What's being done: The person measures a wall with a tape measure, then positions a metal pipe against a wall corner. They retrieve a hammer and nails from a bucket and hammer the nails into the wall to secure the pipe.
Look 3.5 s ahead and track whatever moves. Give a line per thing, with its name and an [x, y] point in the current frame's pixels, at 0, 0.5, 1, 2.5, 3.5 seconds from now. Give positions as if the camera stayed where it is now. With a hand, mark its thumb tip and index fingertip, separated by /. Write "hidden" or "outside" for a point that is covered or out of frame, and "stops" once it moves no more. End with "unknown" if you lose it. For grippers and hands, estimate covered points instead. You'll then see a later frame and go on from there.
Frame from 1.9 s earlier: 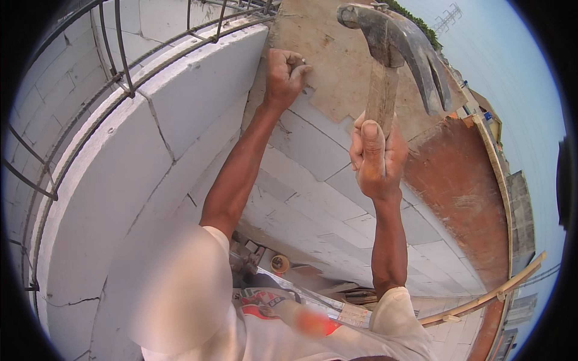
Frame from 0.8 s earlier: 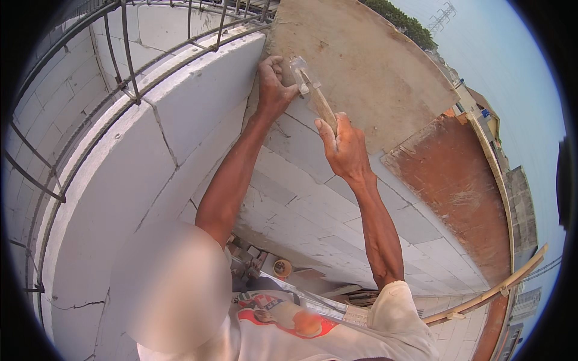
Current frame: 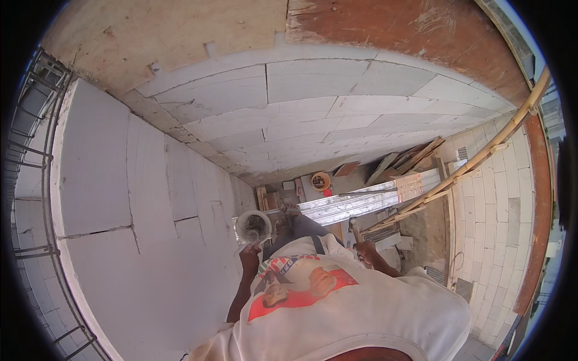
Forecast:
claw hammer with wooden handle: [358, 236] [351, 274] hidden [290, 222] [285, 225]
left hand: [255, 245]/[257, 240] [238, 204]/[238, 205] [256, 233]/[255, 235] [306, 220]/[303, 221] [297, 229]/[294, 231]
right hand: [353, 244]/[355, 246] [345, 279]/[345, 284] [344, 275]/[344, 278] [307, 227]/[300, 218] [268, 224]/[266, 224]

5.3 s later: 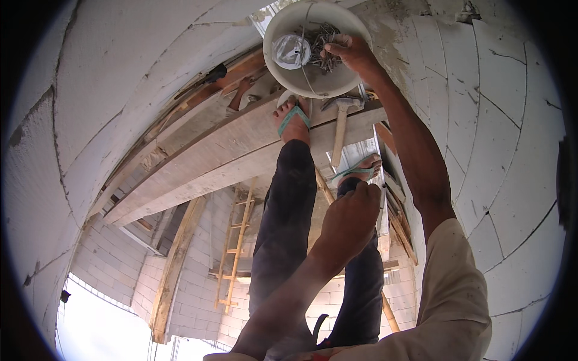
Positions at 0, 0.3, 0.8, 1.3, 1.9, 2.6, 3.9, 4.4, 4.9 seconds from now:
handful of metal nails: [329, 49] [329, 49] [337, 49] [337, 48] [327, 41] hidden [322, 36] hidden hidden
right hand: [326, 46]/[325, 46] [326, 45]/[329, 37] [333, 41]/[336, 39] [337, 45]/[334, 43] [326, 39]/[329, 35] [326, 49]/[327, 46] [326, 39]/[325, 37] [331, 61]/[332, 60] [323, 54]/[324, 51]

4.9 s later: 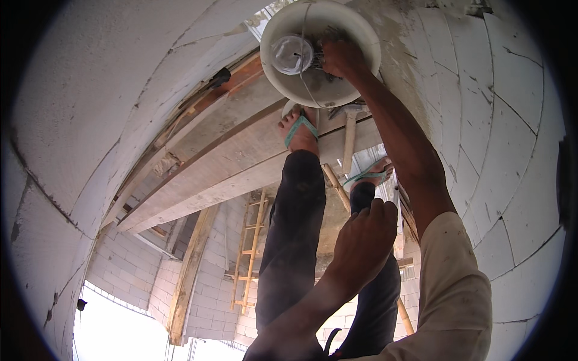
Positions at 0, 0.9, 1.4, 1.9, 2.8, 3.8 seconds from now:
handful of metal nails: hidden [323, 44] [339, 40] [345, 49] hidden [332, 50]
right hand: [327, 56]/[328, 52] [315, 49]/[320, 41] [339, 34]/[343, 36] [343, 34]/[336, 42] [316, 46]/[316, 37] [324, 45]/[326, 44]

